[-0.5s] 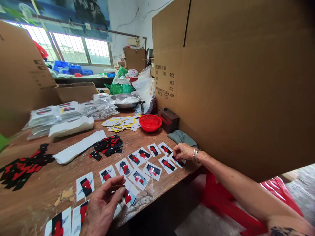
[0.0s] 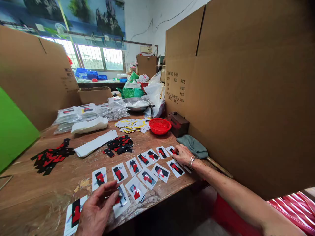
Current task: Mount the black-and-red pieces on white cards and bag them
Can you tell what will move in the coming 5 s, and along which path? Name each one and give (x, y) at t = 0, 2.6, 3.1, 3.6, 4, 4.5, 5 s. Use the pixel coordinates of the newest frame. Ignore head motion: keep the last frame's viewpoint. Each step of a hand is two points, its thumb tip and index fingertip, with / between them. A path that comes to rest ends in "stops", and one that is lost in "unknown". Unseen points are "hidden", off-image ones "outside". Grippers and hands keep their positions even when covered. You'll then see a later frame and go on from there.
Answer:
small clear-and-white plastic bag: hidden hidden hidden (96, 147) (85, 218) outside outside
left hand: (120, 191)/(117, 183) (90, 148)/(93, 149) (95, 150)/(97, 152) (81, 149)/(84, 152) (77, 224)/(84, 218) outside outside

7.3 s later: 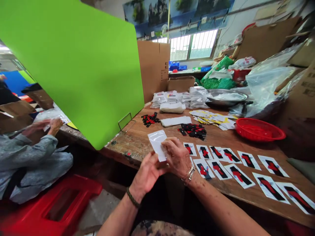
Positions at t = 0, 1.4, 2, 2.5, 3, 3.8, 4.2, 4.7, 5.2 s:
small clear-and-white plastic bag: (159, 144) (130, 165) (143, 160) (150, 160) (150, 161) (139, 153) (140, 151) (139, 149) (140, 148)
white card with black-and-red piece: (161, 150) (161, 150) (161, 150) (162, 153) (162, 153) (158, 150) (157, 156) (158, 158) (161, 157)
left hand: (161, 153)/(162, 151) (138, 160)/(140, 156) (148, 154)/(151, 152) (154, 152)/(156, 153) (156, 153)/(157, 154) (141, 145)/(144, 145) (141, 142)/(145, 140) (139, 141)/(143, 139) (141, 140)/(145, 138)
right hand: (164, 146)/(160, 145) (192, 235)/outside (166, 157)/(161, 155) (160, 148)/(160, 148) (159, 147)/(160, 149) (158, 146)/(160, 140) (158, 154)/(160, 150) (159, 154)/(163, 152) (161, 153)/(165, 151)

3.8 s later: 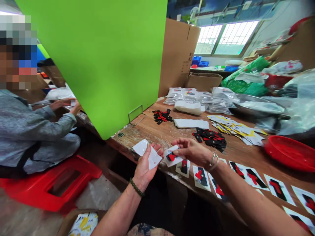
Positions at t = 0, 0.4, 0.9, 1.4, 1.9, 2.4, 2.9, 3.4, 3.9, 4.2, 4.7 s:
small clear-and-white plastic bag: (147, 153) (156, 156) (157, 157) hidden (179, 154) (191, 154) (199, 156) (207, 156) (199, 158) (192, 156) (230, 170)
white card with black-and-red piece: (172, 156) (169, 163) (170, 166) (174, 166) (175, 164) (175, 160) (175, 159) (175, 159) (173, 159) (173, 157) (179, 156)
left hand: (151, 145)/(154, 145) (152, 142)/(156, 141) (150, 141)/(154, 140) (153, 140)/(157, 139) (155, 140)/(160, 140) (160, 141)/(164, 140) (168, 144)/(171, 142) (164, 141)/(168, 140) (170, 145)/(174, 143) (171, 146)/(176, 143) (172, 152)/(172, 144)
right hand: (174, 152)/(173, 144) (172, 161)/(173, 155) (173, 162)/(175, 158) (176, 162)/(179, 158) (179, 160)/(180, 157) (180, 157)/(183, 155) (178, 157)/(182, 155) (179, 157)/(183, 157) (176, 156)/(182, 156) (177, 155)/(181, 155) (186, 157)/(184, 155)

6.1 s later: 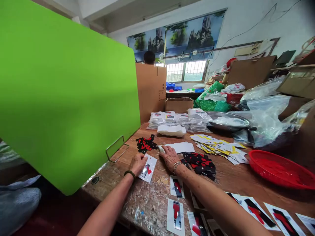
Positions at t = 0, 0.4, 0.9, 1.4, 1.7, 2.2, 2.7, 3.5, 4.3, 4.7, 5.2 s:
small clear-and-white plastic bag: (147, 168) (150, 179) stops
small clear-and-white plastic bag: hidden hidden hidden hidden hidden (159, 159) (171, 172) (177, 184) (176, 193) (170, 201) (165, 206)
left hand: (146, 157)/(146, 163) (144, 152)/(145, 152) (149, 150)/(152, 148) (156, 162)/(159, 162) (158, 163)/(160, 163) (162, 158)/(161, 159) (170, 190)/(165, 185) (168, 202)/(168, 200) (176, 214)/(177, 202) (159, 195)/(154, 187) (158, 193)/(161, 184)
right hand: (163, 157)/(160, 156) (166, 157)/(162, 156) (169, 153)/(168, 152) (170, 152)/(169, 153) (173, 151)/(168, 148) (167, 162)/(161, 159) (171, 187)/(172, 192) (173, 200)/(171, 206) (188, 201)/(179, 196) (174, 207)/(173, 208) (171, 208)/(170, 203)

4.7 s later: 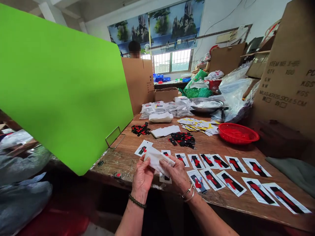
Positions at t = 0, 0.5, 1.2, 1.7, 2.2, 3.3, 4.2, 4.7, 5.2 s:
small clear-and-white plastic bag: (158, 160) (155, 163) (149, 164) (159, 161) (159, 160) (146, 157) (153, 159) (155, 160) (156, 160)
white card with black-and-red piece: (166, 154) (166, 154) (166, 154) (166, 156) (166, 155) (165, 170) (165, 168) (165, 168) (165, 165)
left hand: (151, 158)/(147, 155) (150, 155)/(152, 152) (148, 154)/(151, 153) (158, 151)/(161, 152) (159, 151)/(161, 153) (144, 147)/(147, 147) (153, 149)/(153, 148) (155, 152)/(157, 151) (157, 153)/(160, 151)
right hand: (160, 160)/(161, 164) (158, 161)/(159, 162) (168, 155)/(167, 155) (166, 150)/(168, 150) (165, 154)/(166, 153) (164, 167)/(167, 165) (164, 164)/(167, 165) (164, 163)/(169, 163) (165, 161)/(172, 163)

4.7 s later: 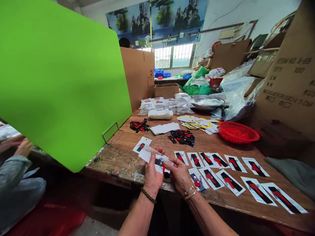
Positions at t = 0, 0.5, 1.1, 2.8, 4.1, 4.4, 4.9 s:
small clear-and-white plastic bag: (154, 158) (155, 159) (156, 160) (158, 161) (163, 165) (153, 152) (143, 143)
white card with black-and-red piece: (164, 167) (164, 164) (164, 164) (163, 163) (163, 168) (151, 155) (143, 145)
left hand: (154, 150)/(156, 148) (157, 152)/(159, 149) (153, 153)/(157, 148) (159, 157)/(161, 151) (161, 160)/(159, 158) (149, 149)/(148, 149) (144, 147)/(142, 143)
right hand: (163, 162)/(168, 162) (165, 159)/(171, 161) (166, 158)/(169, 163) (170, 158)/(171, 159) (167, 157)/(168, 160) (160, 144)/(160, 146) (162, 133)/(162, 131)

